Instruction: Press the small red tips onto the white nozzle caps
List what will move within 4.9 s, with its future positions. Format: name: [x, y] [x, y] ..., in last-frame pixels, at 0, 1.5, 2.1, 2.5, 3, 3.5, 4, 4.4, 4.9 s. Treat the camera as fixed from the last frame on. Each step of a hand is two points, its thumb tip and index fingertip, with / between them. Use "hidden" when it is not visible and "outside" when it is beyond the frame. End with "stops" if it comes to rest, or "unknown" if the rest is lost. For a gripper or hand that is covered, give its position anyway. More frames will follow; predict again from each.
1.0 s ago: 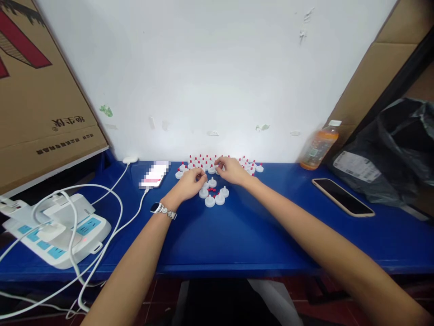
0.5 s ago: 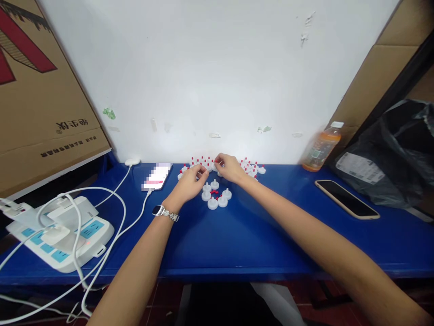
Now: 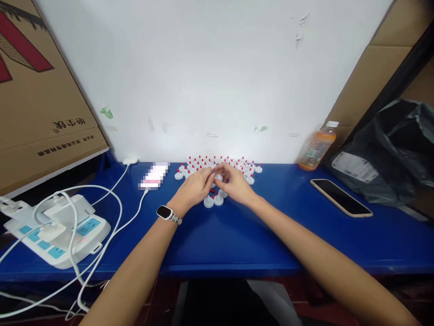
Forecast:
left hand: [215, 176]/[213, 182] [205, 181]/[205, 182] [206, 175]/[206, 177] [211, 175]/[210, 181] [208, 165]/[210, 177] [215, 172]/[213, 180] [196, 160]/[196, 174] [213, 180]/[211, 184] [209, 177]/[208, 183]
right hand: [215, 181]/[212, 172] [222, 175]/[221, 179] [218, 165]/[216, 165] [216, 179]/[213, 174] [217, 173]/[208, 171] [218, 175]/[215, 172] [225, 169]/[219, 172] [222, 172]/[221, 171] [220, 177]/[219, 177]

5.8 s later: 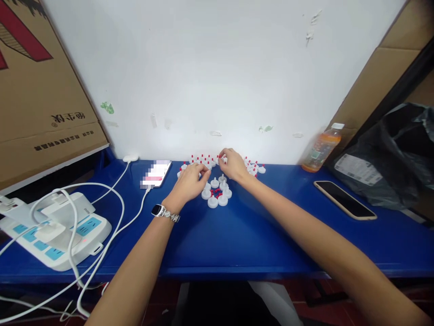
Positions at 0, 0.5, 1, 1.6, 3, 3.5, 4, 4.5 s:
white nozzle cap: [223, 160] [225, 175] [224, 169] [226, 171] [198, 182] stops
white nozzle cap: hidden hidden hidden hidden [201, 171] [210, 163] [226, 176] [235, 169]
left hand: [210, 172]/[208, 177] [221, 172]/[220, 180] [216, 162]/[215, 178] [213, 169]/[213, 175] [190, 164]/[191, 170] [197, 166]/[196, 169] [219, 173]/[217, 180] [209, 161]/[205, 174]
right hand: [221, 160]/[219, 158] [224, 177]/[220, 173] [226, 171]/[217, 165] [224, 171]/[224, 170] [201, 167]/[201, 167] [209, 160]/[210, 160] [220, 178]/[219, 171] [231, 170]/[229, 167]

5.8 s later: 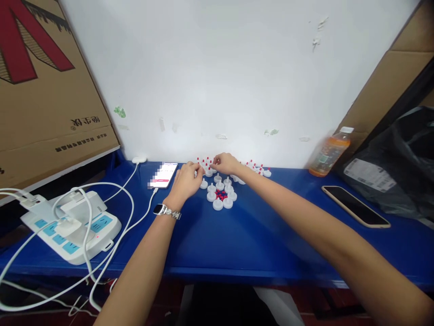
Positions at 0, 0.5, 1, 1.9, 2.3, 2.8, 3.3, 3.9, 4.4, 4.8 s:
white nozzle cap: [213, 168] [219, 162] [230, 179] [239, 173] [232, 173] [210, 179] [211, 180] hidden hidden hidden
white nozzle cap: hidden hidden hidden hidden hidden hidden [201, 173] [217, 165] [236, 175] [244, 176]
left hand: [202, 168]/[204, 175] [207, 164]/[205, 172] [226, 175]/[223, 184] [211, 162]/[209, 178] [223, 184]/[223, 185] [198, 169]/[203, 175] [188, 167]/[192, 174] [204, 165]/[203, 170] [232, 171]/[231, 181] [224, 175]/[219, 185]
right hand: [211, 166]/[214, 166] [215, 162]/[215, 162] [228, 180]/[225, 175] [235, 171]/[228, 169] [232, 169]/[231, 167] [211, 175]/[211, 176] [200, 173]/[203, 172] [214, 167]/[212, 164] [236, 177]/[232, 174] [243, 173]/[243, 174]

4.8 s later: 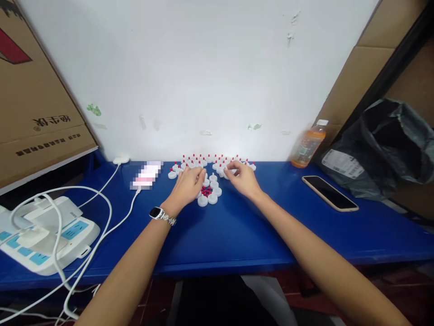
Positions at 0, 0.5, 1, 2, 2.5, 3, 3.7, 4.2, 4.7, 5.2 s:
white nozzle cap: [227, 172] [221, 181] [221, 181] hidden hidden hidden hidden hidden hidden hidden
white nozzle cap: hidden hidden [222, 170] [209, 167] [207, 175] [206, 172] [205, 174] [222, 166] [212, 176] [211, 177]
small red tip: hidden hidden [221, 164] [202, 169] hidden hidden hidden hidden hidden hidden
left hand: [206, 172]/[202, 182] [199, 172]/[201, 178] [199, 168]/[203, 177] [207, 174]/[207, 166] [205, 169]/[200, 179] [203, 165]/[197, 179] [195, 162]/[192, 174] [209, 180]/[208, 186] [199, 173]/[199, 179] [189, 169]/[189, 175]
right hand: [226, 169]/[225, 170] [222, 179]/[220, 179] [221, 170]/[223, 171] [212, 168]/[213, 172] [209, 168]/[208, 174] [206, 178]/[207, 170] [208, 178]/[205, 173] [220, 164]/[219, 164] [213, 168]/[211, 168] [215, 158]/[215, 160]

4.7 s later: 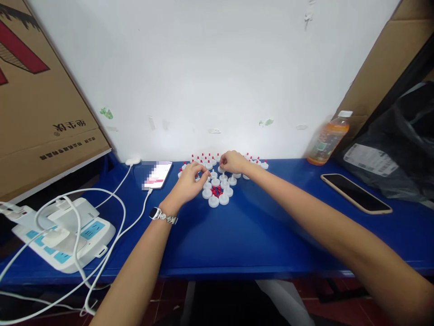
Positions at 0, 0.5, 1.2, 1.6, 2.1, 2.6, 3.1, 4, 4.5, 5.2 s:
white nozzle cap: hidden [226, 161] [232, 163] [225, 176] [237, 166] [222, 163] hidden hidden hidden hidden
white nozzle cap: hidden hidden hidden hidden hidden hidden [224, 163] [229, 172] [223, 169] [239, 179]
small red tip: hidden hidden hidden hidden hidden hidden [224, 155] [222, 171] hidden hidden
left hand: [209, 172]/[210, 179] [200, 169]/[200, 174] [213, 168]/[212, 174] [220, 174]/[217, 182] [211, 165]/[209, 177] [212, 176]/[214, 182] [213, 177]/[213, 183] [221, 174]/[217, 179] [218, 166]/[216, 179] [219, 180]/[215, 186]
right hand: [223, 167]/[221, 167] [226, 157]/[225, 158] [233, 158]/[234, 158] [221, 179]/[219, 172] [237, 166]/[233, 163] [220, 158]/[219, 158] [219, 159]/[222, 159] [225, 174]/[223, 168] [223, 173]/[216, 168] [238, 176]/[239, 174]

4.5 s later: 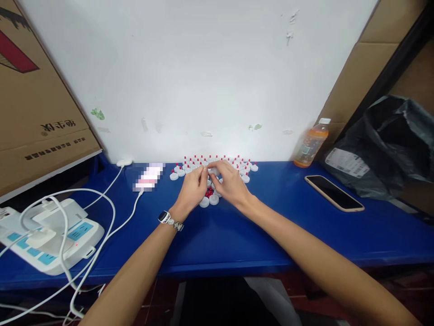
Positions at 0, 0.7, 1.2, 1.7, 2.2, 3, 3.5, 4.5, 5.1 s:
white nozzle cap: [212, 171] [227, 180] [228, 195] [228, 195] [228, 195] [228, 195] [228, 195] hidden hidden
white nozzle cap: hidden hidden hidden [230, 172] [217, 176] [223, 172] hidden hidden hidden
white nozzle cap: hidden hidden hidden hidden hidden hidden [229, 170] [219, 180] [218, 173]
left hand: [207, 168]/[206, 180] [210, 181]/[206, 188] [210, 182]/[208, 188] [213, 183]/[209, 190] [214, 180]/[210, 184] [211, 184]/[208, 187] [214, 183]/[209, 190] [214, 180]/[212, 184] [212, 170]/[211, 183]
right hand: [213, 174]/[206, 170] [227, 178]/[228, 176] [228, 183]/[228, 183] [228, 173]/[230, 172] [217, 180]/[211, 173] [224, 168]/[223, 168] [228, 165]/[226, 167] [217, 183]/[211, 176] [218, 177]/[209, 171]

